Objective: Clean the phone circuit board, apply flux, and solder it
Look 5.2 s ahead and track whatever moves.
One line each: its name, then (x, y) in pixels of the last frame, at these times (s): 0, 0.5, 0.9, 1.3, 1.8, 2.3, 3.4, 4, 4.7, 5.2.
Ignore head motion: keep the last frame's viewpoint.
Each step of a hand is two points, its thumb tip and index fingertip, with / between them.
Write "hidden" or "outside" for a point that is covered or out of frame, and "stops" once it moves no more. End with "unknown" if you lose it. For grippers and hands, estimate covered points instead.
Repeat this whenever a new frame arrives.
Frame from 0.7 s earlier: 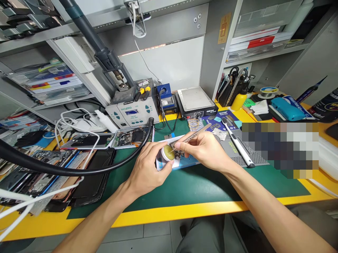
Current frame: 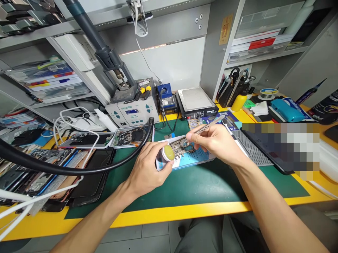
long metal tweezers: (203, 130) (198, 134) (203, 135) (196, 132) (199, 135) (204, 131) (208, 128) (204, 134) (205, 132) (198, 136)
right hand: (186, 136)/(189, 142) (187, 139)/(189, 142) (192, 141)/(194, 142) (184, 139)/(187, 143) (186, 144)/(189, 145) (193, 143)/(193, 140) (198, 133)/(204, 146) (193, 140)/(196, 145) (192, 137)/(196, 142) (186, 141)/(187, 145)

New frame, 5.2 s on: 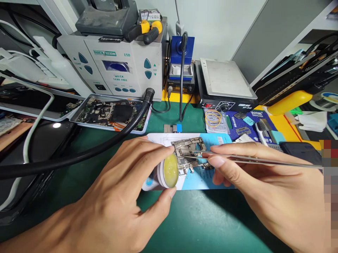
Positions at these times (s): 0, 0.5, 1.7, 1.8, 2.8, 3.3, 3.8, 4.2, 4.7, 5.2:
long metal tweezers: (251, 160) (246, 161) (249, 159) (248, 160) (256, 154) (244, 149) (242, 150) (242, 150) (250, 157) (254, 167)
right hand: (212, 156)/(214, 166) (205, 158)/(206, 156) (210, 160)/(211, 157) (209, 159)/(210, 155) (215, 150)/(217, 160) (208, 145)/(210, 160) (206, 147)/(211, 164) (206, 145)/(212, 164) (208, 154)/(211, 151) (220, 168)/(222, 168)

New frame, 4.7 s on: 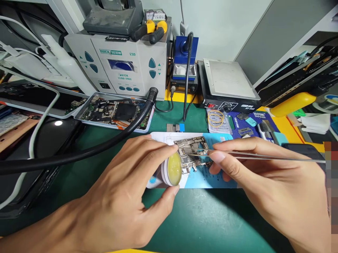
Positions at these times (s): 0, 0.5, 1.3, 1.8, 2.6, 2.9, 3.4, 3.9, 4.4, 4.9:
long metal tweezers: (254, 157) (258, 166) (266, 176) (264, 187) (264, 190) (263, 185) (253, 140) (259, 141) (256, 137) (256, 138)
right hand: (212, 153)/(215, 150) (224, 167)/(226, 167) (221, 166)/(223, 177) (225, 178)/(230, 199) (229, 180)/(226, 202) (227, 178)/(226, 193) (233, 141)/(231, 135) (229, 139)/(225, 141) (238, 135)/(232, 139) (240, 133)/(238, 136)

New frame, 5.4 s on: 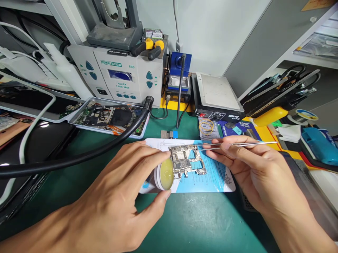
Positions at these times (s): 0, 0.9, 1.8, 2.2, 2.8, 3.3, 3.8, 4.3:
small jar of yellow flux: (163, 174) (163, 174) (163, 174) (164, 174) (171, 178) (172, 180) (172, 180) (160, 166)
long metal tweezers: (236, 145) (232, 142) (228, 141) (228, 141) (230, 141) (231, 141) (230, 141) (247, 146)
left hand: (159, 183)/(173, 162) (158, 185)/(172, 162) (158, 185)/(172, 161) (158, 185)/(172, 160) (164, 185)/(177, 159) (165, 188)/(176, 162) (165, 187)/(178, 160) (158, 177)/(166, 149)
right hand: (224, 141)/(223, 143) (220, 136)/(218, 139) (219, 137)/(219, 139) (220, 137)/(220, 138) (219, 138)/(218, 139) (220, 139)/(219, 139) (221, 138)/(220, 140) (254, 129)/(252, 134)

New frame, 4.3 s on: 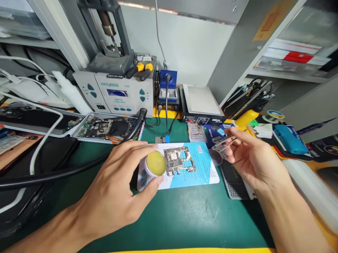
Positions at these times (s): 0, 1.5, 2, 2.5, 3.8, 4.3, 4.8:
long metal tweezers: (224, 143) (301, 180) hidden hidden hidden hidden hidden
phone circuit board: (178, 160) (244, 160) hidden hidden hidden hidden hidden
left hand: (154, 174)/(159, 151) (255, 188)/(293, 141) unknown
right hand: (228, 129)/(226, 133) (276, 172)/(254, 175) unknown

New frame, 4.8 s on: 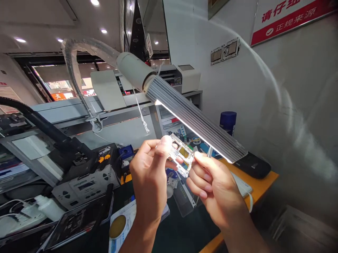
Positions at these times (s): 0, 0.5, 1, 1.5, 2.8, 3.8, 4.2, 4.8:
long metal tweezers: (206, 165) (204, 170) (203, 170) (216, 174) (197, 140) (200, 152) (199, 152) (197, 153)
phone circuit board: (180, 153) (177, 144) (170, 142) (173, 143) (166, 146) (164, 151) stops
left hand: (165, 139)/(171, 149) (167, 139)/(177, 147) (161, 135)/(171, 141) (161, 134)/(168, 146) (150, 135)/(164, 138) (149, 141)/(167, 147) stops
right hand: (195, 151)/(208, 176) (195, 147)/(206, 169) (201, 151)/(196, 162) (231, 154)/(218, 164) (219, 132)/(215, 137) (206, 145)/(205, 149) (205, 144)/(203, 151) (204, 145)/(202, 151)

